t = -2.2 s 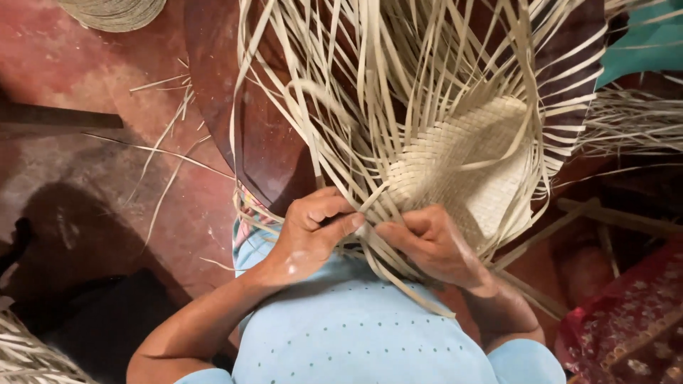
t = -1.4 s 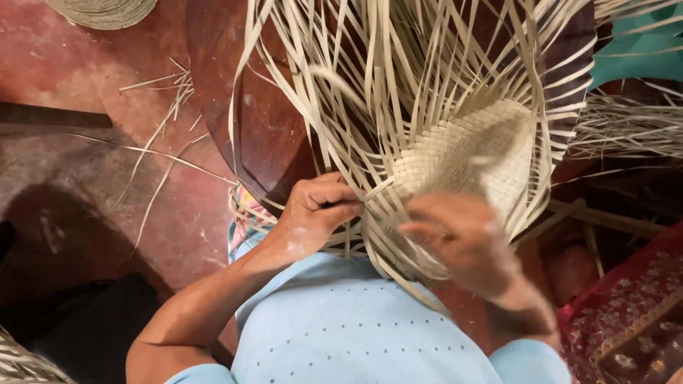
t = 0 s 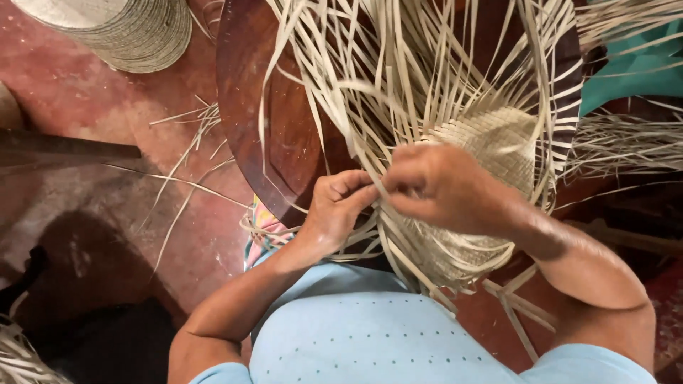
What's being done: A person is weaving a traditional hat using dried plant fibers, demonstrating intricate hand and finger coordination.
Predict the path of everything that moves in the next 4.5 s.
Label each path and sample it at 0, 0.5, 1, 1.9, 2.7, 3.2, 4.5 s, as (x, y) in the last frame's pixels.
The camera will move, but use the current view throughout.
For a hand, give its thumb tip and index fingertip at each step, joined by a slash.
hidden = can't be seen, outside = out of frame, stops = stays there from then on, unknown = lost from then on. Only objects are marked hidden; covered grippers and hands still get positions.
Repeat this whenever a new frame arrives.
partly woven straw hat with loose fiber strands: (464, 181) (471, 176) (479, 176) (481, 186) (476, 189) (482, 179) (477, 189)
left hand: (383, 187)/(387, 187) (404, 186)/(407, 192) (407, 189)/(411, 191) (411, 191)/(404, 201) (403, 182)/(399, 195) (411, 179)/(415, 186) (411, 179)/(413, 191)
right hand: (386, 194)/(394, 203) (411, 210)/(401, 211) (426, 224)/(440, 222) (424, 184)/(399, 174) (395, 155)/(403, 160) (428, 254)/(451, 258) (424, 160)/(426, 170)

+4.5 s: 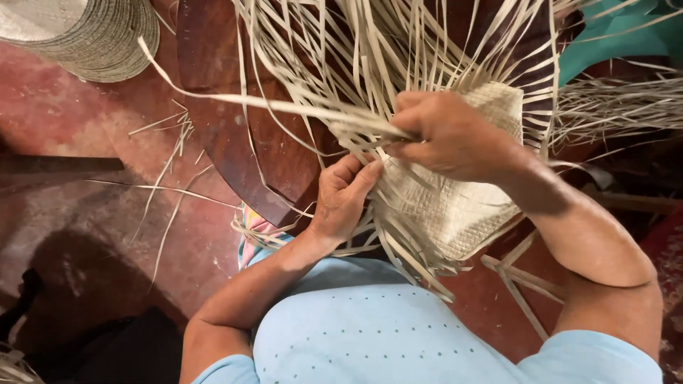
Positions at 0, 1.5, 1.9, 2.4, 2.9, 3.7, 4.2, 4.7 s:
partly woven straw hat with loose fiber strands: (450, 169) (454, 160) (451, 163) (450, 167) (451, 169) (461, 159) (453, 160) (448, 160)
left hand: (383, 164)/(386, 177) (390, 162)/(396, 170) (395, 166)/(398, 170) (380, 159)/(389, 168) (388, 164)/(385, 176) (395, 159)/(391, 173) (323, 85)/(331, 105) (334, 159)/(333, 168)
right hand: (394, 144)/(398, 154) (425, 185)/(437, 197) (413, 162)/(420, 182) (405, 141)/(413, 147) (384, 133)/(391, 137) (377, 207)/(390, 215) (411, 212)/(427, 222) (427, 211)/(428, 230)

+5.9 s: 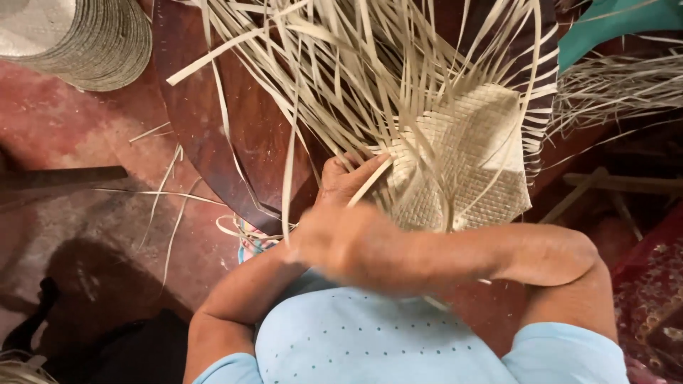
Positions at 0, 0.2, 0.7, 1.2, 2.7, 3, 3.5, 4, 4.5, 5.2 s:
left hand: (397, 159)/(389, 167) (393, 156)/(387, 163) (359, 222)/(353, 231) (375, 206)/(340, 205) (366, 200)/(374, 192) (363, 186)/(365, 178) (370, 188)/(374, 190) (368, 187)/(372, 201) (374, 186)/(379, 195) (382, 189)/(379, 193)
right hand: (343, 210)/(346, 220) (369, 208)/(391, 210) (374, 221)/(430, 237) (382, 225)/(424, 242) (360, 177)/(359, 185) (363, 169)/(356, 174) (363, 189)/(364, 194) (389, 214)/(410, 214) (406, 221)/(414, 220) (395, 173)/(369, 168)

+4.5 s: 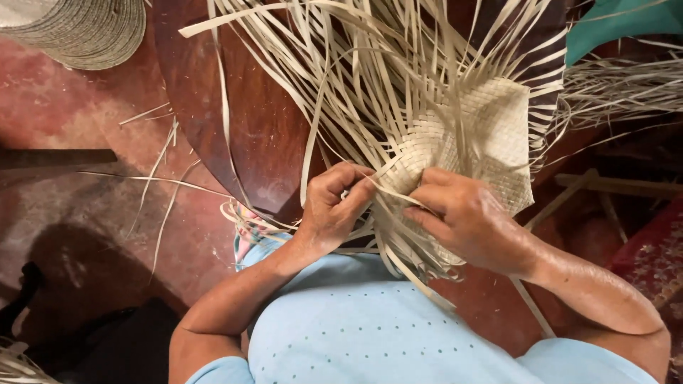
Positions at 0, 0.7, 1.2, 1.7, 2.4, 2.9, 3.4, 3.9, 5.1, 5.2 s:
left hand: (375, 178)/(379, 187) (383, 181)/(379, 185) (380, 174)/(384, 178) (391, 170)/(392, 178) (389, 172)/(391, 176) (394, 172)/(391, 182) (388, 171)/(391, 176) (393, 180)/(394, 189) (395, 163)/(397, 178) (396, 166)/(392, 182)
right hand: (406, 214)/(414, 214) (398, 164)/(371, 159) (376, 165)/(389, 167) (419, 231)/(414, 234) (441, 191)/(437, 177) (431, 192)/(421, 191) (417, 218)/(403, 211) (431, 173)/(398, 166) (441, 198)/(432, 206) (428, 201)/(432, 219)

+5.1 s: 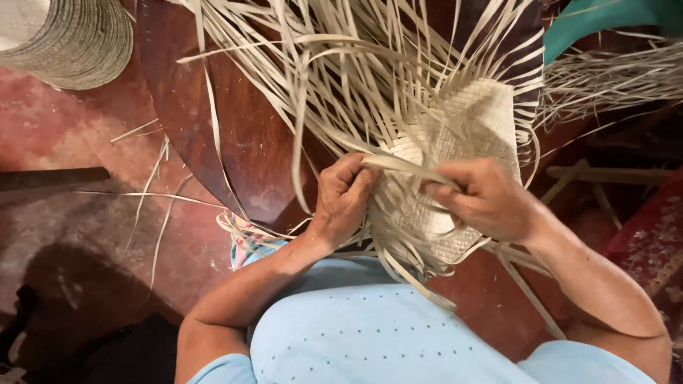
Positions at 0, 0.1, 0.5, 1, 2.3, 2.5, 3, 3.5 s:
left hand: (380, 163)/(384, 178) (382, 166)/(379, 182) (385, 173)/(384, 179) (404, 178)/(396, 183) (385, 166)/(381, 180) (383, 167)/(384, 178) (378, 158)/(373, 182) (383, 163)/(388, 160)
right hand: (428, 194)/(420, 203) (416, 198)/(422, 216) (410, 206)/(406, 215) (408, 157)/(416, 180) (395, 145)/(406, 157) (385, 153)/(392, 157) (402, 185)/(407, 194) (375, 268)/(358, 243)

